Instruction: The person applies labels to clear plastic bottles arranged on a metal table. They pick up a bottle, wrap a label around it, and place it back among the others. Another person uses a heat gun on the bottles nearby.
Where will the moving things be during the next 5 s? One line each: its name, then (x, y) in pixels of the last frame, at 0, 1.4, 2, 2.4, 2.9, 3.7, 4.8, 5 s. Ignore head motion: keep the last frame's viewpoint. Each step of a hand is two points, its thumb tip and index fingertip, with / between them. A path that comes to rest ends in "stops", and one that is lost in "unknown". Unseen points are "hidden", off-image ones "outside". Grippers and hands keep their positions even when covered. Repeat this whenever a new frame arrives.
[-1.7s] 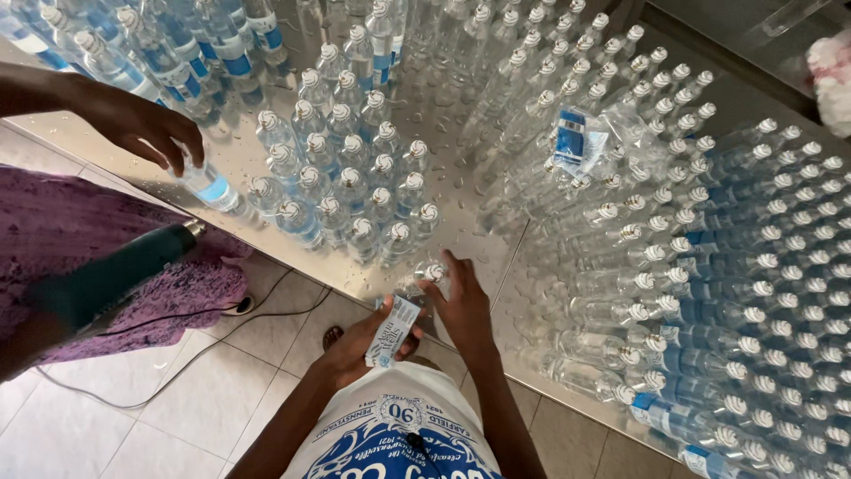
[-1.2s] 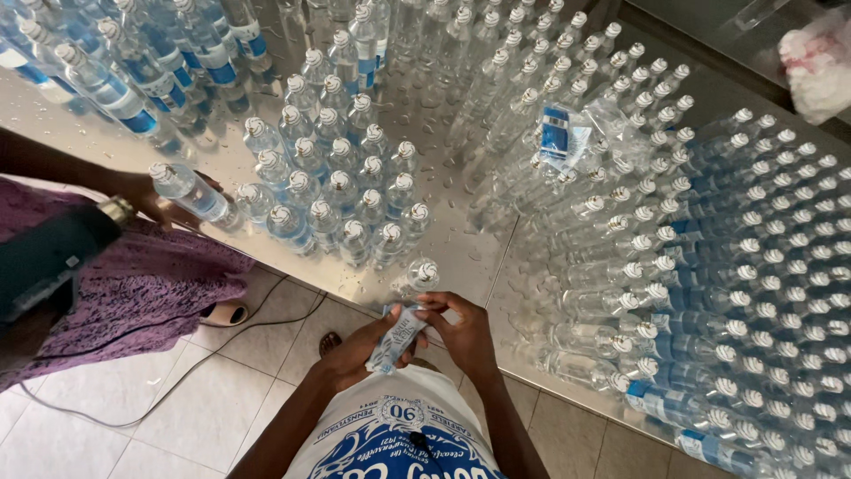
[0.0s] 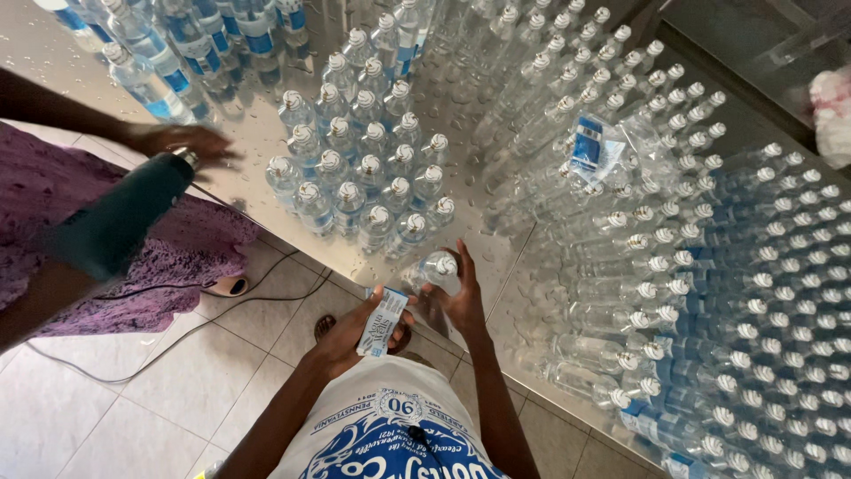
stack of blue and white labels: (383, 322) (353, 322) (360, 316) (384, 316) (417, 320) (423, 324) (417, 321) (415, 315)
clear plastic bottle: (431, 270) (429, 248) stops
clear plastic bottle: hidden hidden hidden hidden (595, 343) (463, 272) stops
blue and white sleeve label: (437, 269) (424, 251) (428, 249) hidden hidden hidden hidden hidden
blue and white sleeve label: hidden hidden hidden hidden hidden hidden (451, 298) (477, 272)
left hand: (380, 283)/(416, 316) (345, 288)/(382, 298) (349, 285)/(382, 289) (383, 282)/(412, 298) (423, 289)/(448, 310) (431, 291)/(458, 316) (421, 289)/(441, 323) (419, 278)/(443, 315)
right hand: (423, 287)/(464, 240) (403, 270)/(460, 219) (403, 266)/(451, 215) (564, 285)/(578, 266) (593, 337)/(605, 335) (475, 288)/(491, 267) (471, 304)/(476, 285) (490, 277)/(494, 263)

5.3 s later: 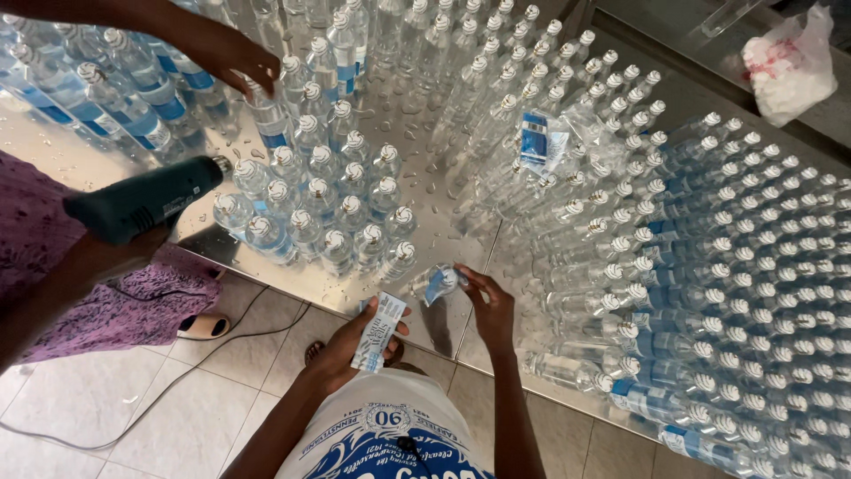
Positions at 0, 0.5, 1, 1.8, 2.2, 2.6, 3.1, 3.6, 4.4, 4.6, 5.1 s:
stack of blue and white labels: (379, 333) (373, 331) (357, 333) (334, 339) (350, 330) (406, 338) (392, 351) (389, 360) (395, 347) (396, 340) (390, 331)
clear plastic bottle: (428, 285) (428, 285) (432, 282) (409, 186) stops
clear plastic bottle: (565, 371) (565, 371) (565, 371) (565, 371) (569, 369) (573, 367) (466, 297) (447, 286) stops
blue and white sleeve label: hidden hidden hidden hidden hidden hidden hidden hidden (426, 323) (460, 287) (461, 281)
left hand: (376, 299)/(408, 318) (370, 296)/(403, 315) (348, 300)/(386, 317) (320, 310)/(360, 310) (340, 300)/(374, 304) (408, 308)/(436, 327) (394, 319)/(424, 337) (396, 325)/(421, 350) (400, 311)/(425, 344) (396, 306)/(426, 329) (390, 299)/(419, 318)
right hand: (462, 284)/(461, 268) (438, 302)/(470, 256) (420, 300)/(441, 276) (404, 223)/(420, 189) (521, 269)/(523, 257) (613, 375)/(602, 370) (477, 292)/(487, 281) (428, 328)/(448, 290) (457, 315)/(452, 300) (478, 279)/(474, 268) (478, 301)/(482, 276)

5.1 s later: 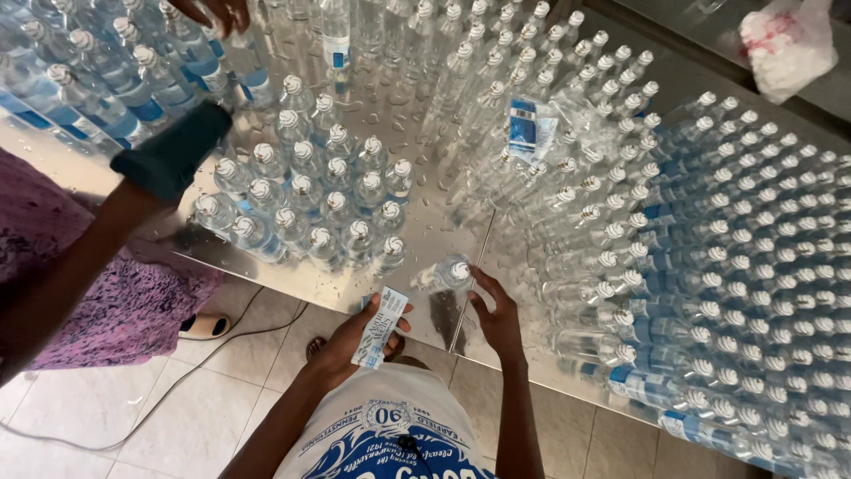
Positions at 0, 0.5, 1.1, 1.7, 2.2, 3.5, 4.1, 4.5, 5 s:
stack of blue and white labels: (380, 327) (364, 326) (353, 327) (374, 329) (385, 338) (390, 347) (397, 340) (395, 338) (388, 348)
clear plastic bottle: (441, 277) (439, 276) (429, 242) (416, 223) stops
clear plastic bottle: hidden hidden hidden (588, 291) (463, 291) (440, 293) stops
blue and white sleeve label: (451, 274) (431, 278) (425, 246) hidden hidden hidden hidden hidden hidden
blue and white sleeve label: hidden hidden hidden hidden hidden (440, 315) (462, 299) (456, 290) (437, 291)
left hand: (379, 295)/(410, 313) (358, 293)/(393, 310) (345, 296)/(381, 308) (371, 300)/(403, 313) (382, 309)/(417, 327) (394, 306)/(423, 337) (399, 300)/(431, 334) (392, 303)/(426, 322) (383, 313)/(418, 327)
right hand: (468, 293)/(472, 268) (435, 293)/(451, 262) (409, 262)/(431, 241) (584, 283)/(617, 280) (477, 287)/(490, 286) (457, 306)/(457, 291) (471, 285)/(474, 275) (472, 307)/(482, 278) (432, 310)/(448, 267)

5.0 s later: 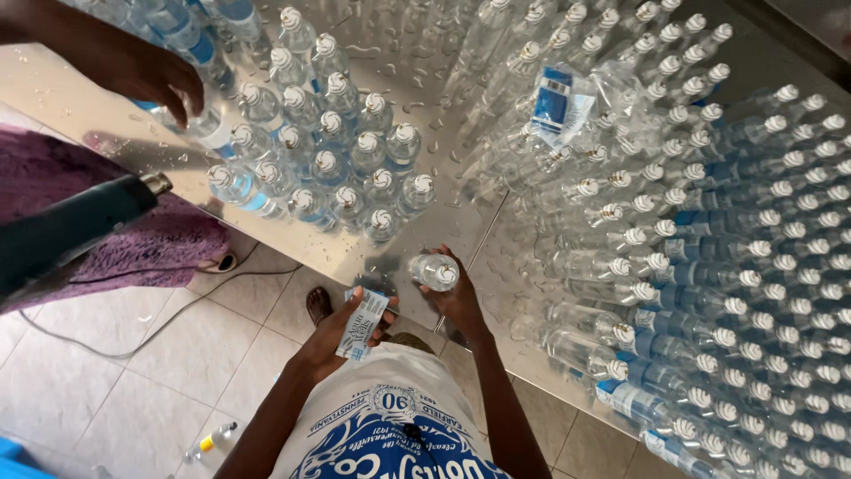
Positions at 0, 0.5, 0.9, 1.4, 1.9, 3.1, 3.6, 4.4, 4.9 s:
stack of blue and white labels: (362, 325) (351, 320) (302, 328) (305, 338) (346, 341) (382, 339) (358, 322) (366, 314) (353, 319)
clear plastic bottle: (433, 271) (419, 270) (360, 256) (329, 239) stops
clear plastic bottle: (582, 354) (582, 354) (582, 354) (559, 348) (540, 343) (425, 272) (425, 272) (425, 272) (434, 263)
blue and white sleeve label: (428, 270) (414, 269) (358, 257) hidden hidden hidden hidden hidden hidden
blue and white sleeve label: hidden hidden hidden hidden hidden (396, 322) (414, 294) (445, 269) (427, 264)
left hand: (361, 289)/(398, 307) (347, 285)/(386, 299) (293, 293)/(336, 296) (314, 304)/(347, 325) (347, 309)/(382, 325) (382, 300)/(409, 332) (362, 284)/(393, 316) (363, 281)/(400, 301) (345, 287)/(385, 300)
right hand: (419, 289)/(444, 247) (395, 288)/(425, 248) (342, 271)/(379, 243) (484, 332)/(490, 336) (521, 330)/(558, 343) (407, 308)/(409, 294) (432, 287)/(433, 276) (430, 288)/(478, 239) (417, 277)/(450, 246)

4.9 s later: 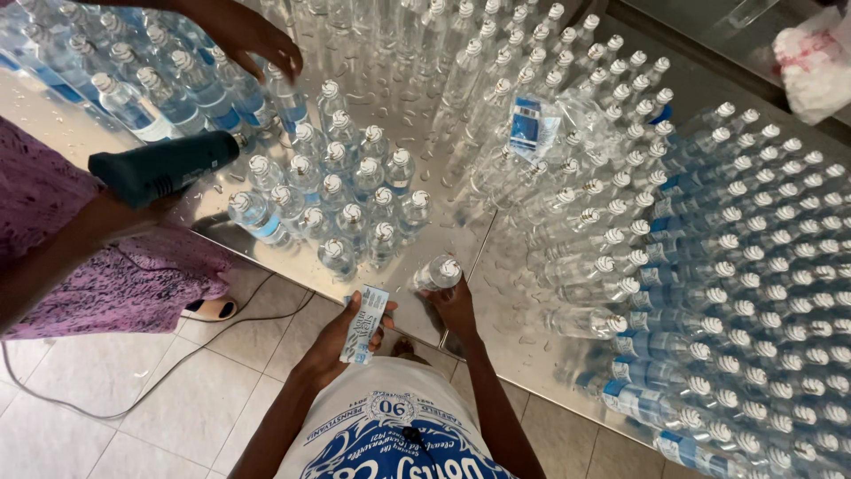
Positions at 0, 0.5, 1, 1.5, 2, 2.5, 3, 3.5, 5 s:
stack of blue and white labels: (364, 325) (369, 328) (391, 332) (389, 343) (393, 363) (385, 357) (390, 363) (386, 352) (359, 333)
clear plastic bottle: (436, 275) (414, 245) stops
clear plastic bottle: (582, 321) (582, 321) (560, 316) (430, 296) (376, 275) stops
blue and white sleeve label: hidden hidden hidden hidden (406, 350) (430, 337) (453, 303) (442, 299) hidden
left hand: (356, 293)/(393, 307) (362, 298)/(399, 308) (388, 301)/(419, 320) (388, 301)/(418, 342) (406, 334)/(420, 368) (381, 321)/(414, 341) (381, 330)/(418, 339) (377, 321)/(413, 332) (355, 300)/(389, 314)
right hand: (421, 290)/(449, 260) (438, 271)/(453, 257) (537, 310)/(592, 324) (425, 311)/(465, 276) (415, 345)/(429, 311) (439, 323)/(442, 311) (468, 298)/(474, 283) (460, 314)/(458, 287) (538, 294)/(576, 302)

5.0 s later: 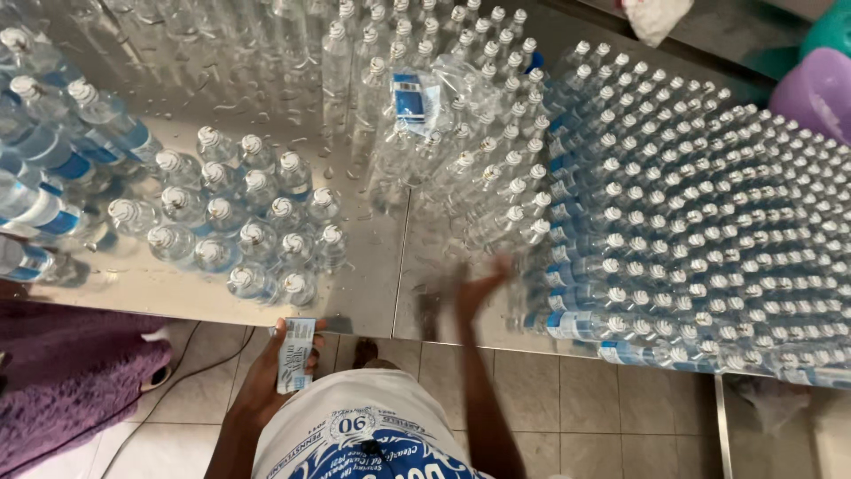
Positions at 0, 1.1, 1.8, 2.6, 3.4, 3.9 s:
stack of blue and white labels: (296, 354) (369, 343) (345, 367) (348, 334) (324, 342) (329, 347)
clear plastic bottle: (512, 247) (391, 272) (388, 271) (388, 271) (380, 268) (354, 267)
blue and white sleeve label: hidden hidden (358, 349) (395, 267) (376, 272) hidden
left hand: (281, 322)/(323, 324) (362, 312)/(393, 327) (347, 330)/(378, 348) (335, 304)/(375, 309) (305, 315)/(343, 312) (312, 320)/(346, 314)
right hand: (462, 259)/(498, 255) (380, 293)/(412, 252) (374, 338)/(376, 321) (419, 268)/(421, 258) (364, 287)/(383, 262) (378, 276)/(405, 242)

